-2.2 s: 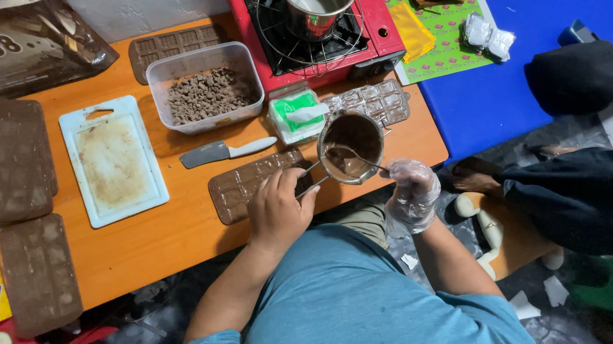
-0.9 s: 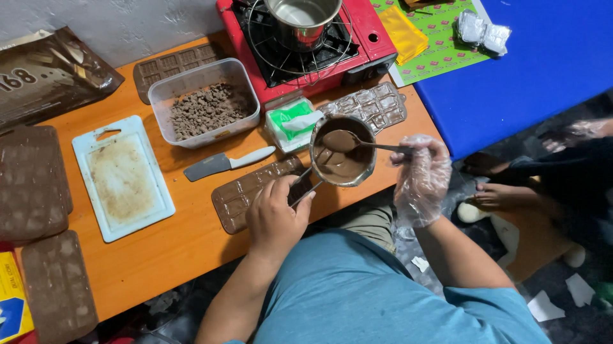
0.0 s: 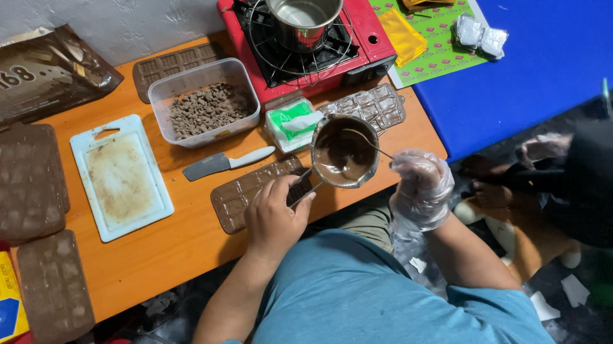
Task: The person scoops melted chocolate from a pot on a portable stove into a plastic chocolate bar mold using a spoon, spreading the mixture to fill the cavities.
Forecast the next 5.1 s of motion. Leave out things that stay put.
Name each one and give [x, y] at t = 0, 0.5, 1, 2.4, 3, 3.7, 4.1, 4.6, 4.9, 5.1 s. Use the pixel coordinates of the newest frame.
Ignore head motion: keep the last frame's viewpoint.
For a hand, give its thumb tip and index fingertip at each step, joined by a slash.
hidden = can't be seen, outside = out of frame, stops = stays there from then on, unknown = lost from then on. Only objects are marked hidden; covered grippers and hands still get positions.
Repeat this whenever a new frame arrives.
small metal melting pot with wire handle: [345, 151] [344, 150] [346, 152] outside [333, 6] [335, 10] [339, 4] stops
metal spoon: [369, 143] [357, 154] [359, 156] outside outside outside [353, 6] [332, 15] stops
left hand: [310, 198]/[297, 182] [312, 195]/[299, 178] [311, 200]/[298, 183] [285, 21]/outside [286, 33]/[276, 20] [285, 41]/[271, 8] [240, 66]/[212, 38] [217, 147]/[221, 162] [225, 153]/[225, 171] [222, 151]/[223, 170]
right hand: [402, 162]/[394, 168] [404, 143]/[402, 149] [393, 173]/[387, 179] outside outside/[381, 1] outside/[376, 0] outside outside outside outside

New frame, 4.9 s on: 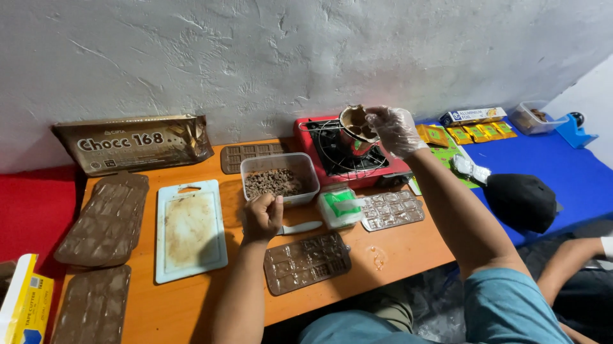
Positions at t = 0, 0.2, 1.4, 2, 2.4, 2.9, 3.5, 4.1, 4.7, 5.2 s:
metal spoon: [362, 126] [363, 125] [372, 120] [369, 117] [371, 113] [373, 115] [369, 115] stops
left hand: [279, 197]/[272, 213] [277, 195]/[271, 212] [260, 198]/[258, 214] [263, 194]/[259, 211] stops
right hand: [374, 116]/[367, 110] [370, 114]/[362, 110] [385, 115]/[387, 116] [381, 107]/[375, 108] [383, 106]/[376, 107] [386, 104]/[380, 110] [384, 109]/[375, 109] [386, 108]/[379, 111] [391, 106]/[386, 112] [381, 114]/[382, 114]

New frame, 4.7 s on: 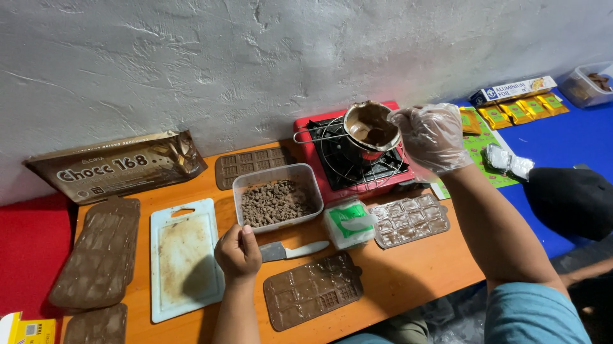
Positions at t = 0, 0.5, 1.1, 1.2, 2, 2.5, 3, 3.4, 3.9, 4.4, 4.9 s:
metal spoon: [377, 127] [373, 127] [379, 127] [380, 130] [374, 128] [375, 129] [376, 118] [377, 126] [387, 122] [392, 127] [389, 123]
right hand: [399, 113]/[393, 118] [388, 121]/[388, 121] [395, 121]/[400, 124] [390, 119]/[391, 119] [387, 116]/[384, 119] [385, 118]/[386, 118] [397, 109]/[398, 111] [395, 113]/[387, 119] [422, 116]/[417, 116] [418, 119]/[411, 118] [424, 119]/[417, 118]

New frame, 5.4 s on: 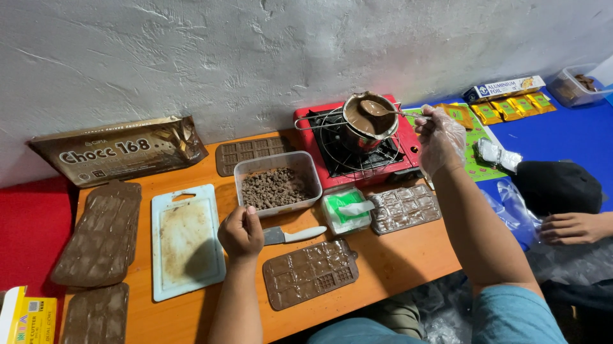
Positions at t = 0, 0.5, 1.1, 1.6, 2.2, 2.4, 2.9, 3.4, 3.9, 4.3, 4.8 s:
metal spoon: [396, 113] [414, 140] [383, 251] [360, 265] [357, 265] [356, 267] [350, 271] [349, 273] [355, 270] stops
left hand: [249, 208]/[250, 227] [249, 209]/[248, 227] [233, 214]/[238, 235] [253, 265]/[258, 286] stops
right hand: [435, 109]/[428, 108] [463, 139]/[462, 141] [426, 244]/[423, 249] [397, 260]/[389, 260] [394, 271]/[384, 267] [395, 276]/[383, 271] [386, 284]/[375, 279] [375, 288]/[367, 283] [384, 284]/[375, 280] stops

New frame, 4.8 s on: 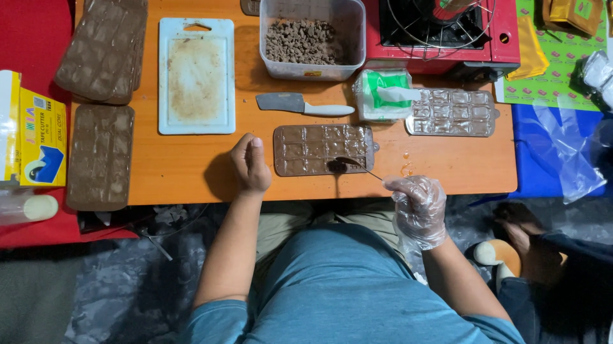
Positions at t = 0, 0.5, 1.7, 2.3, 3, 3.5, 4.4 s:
right hand: [392, 192]/[383, 186] [385, 193]/[377, 188] [392, 191]/[387, 187] [382, 196]/[380, 189] [384, 196]/[382, 187] [388, 195]/[385, 187] [379, 196]/[379, 190]

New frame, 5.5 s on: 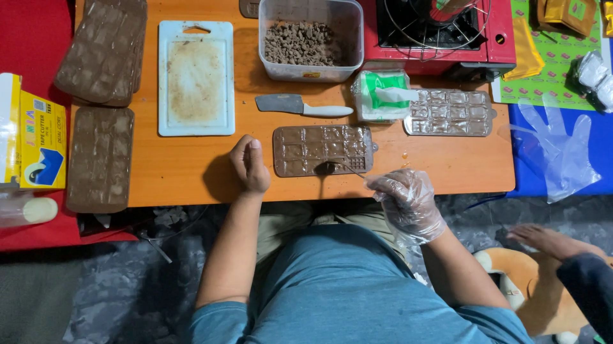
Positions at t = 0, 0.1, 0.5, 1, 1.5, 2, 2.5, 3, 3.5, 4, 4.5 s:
metal spoon: [353, 171] [354, 169] [360, 166] [362, 169] [370, 166] [369, 165] [370, 166] [372, 172] [373, 170] [376, 163] [377, 165]
right hand: [372, 188]/[368, 187] [374, 186]/[369, 186] [381, 183]/[376, 183] [383, 185]/[379, 185] [394, 181]/[385, 181] [391, 179]/[385, 179] [396, 178]/[386, 178] [399, 185]/[390, 186] [398, 184]/[390, 185] [403, 184]/[396, 181] [405, 184]/[396, 180]

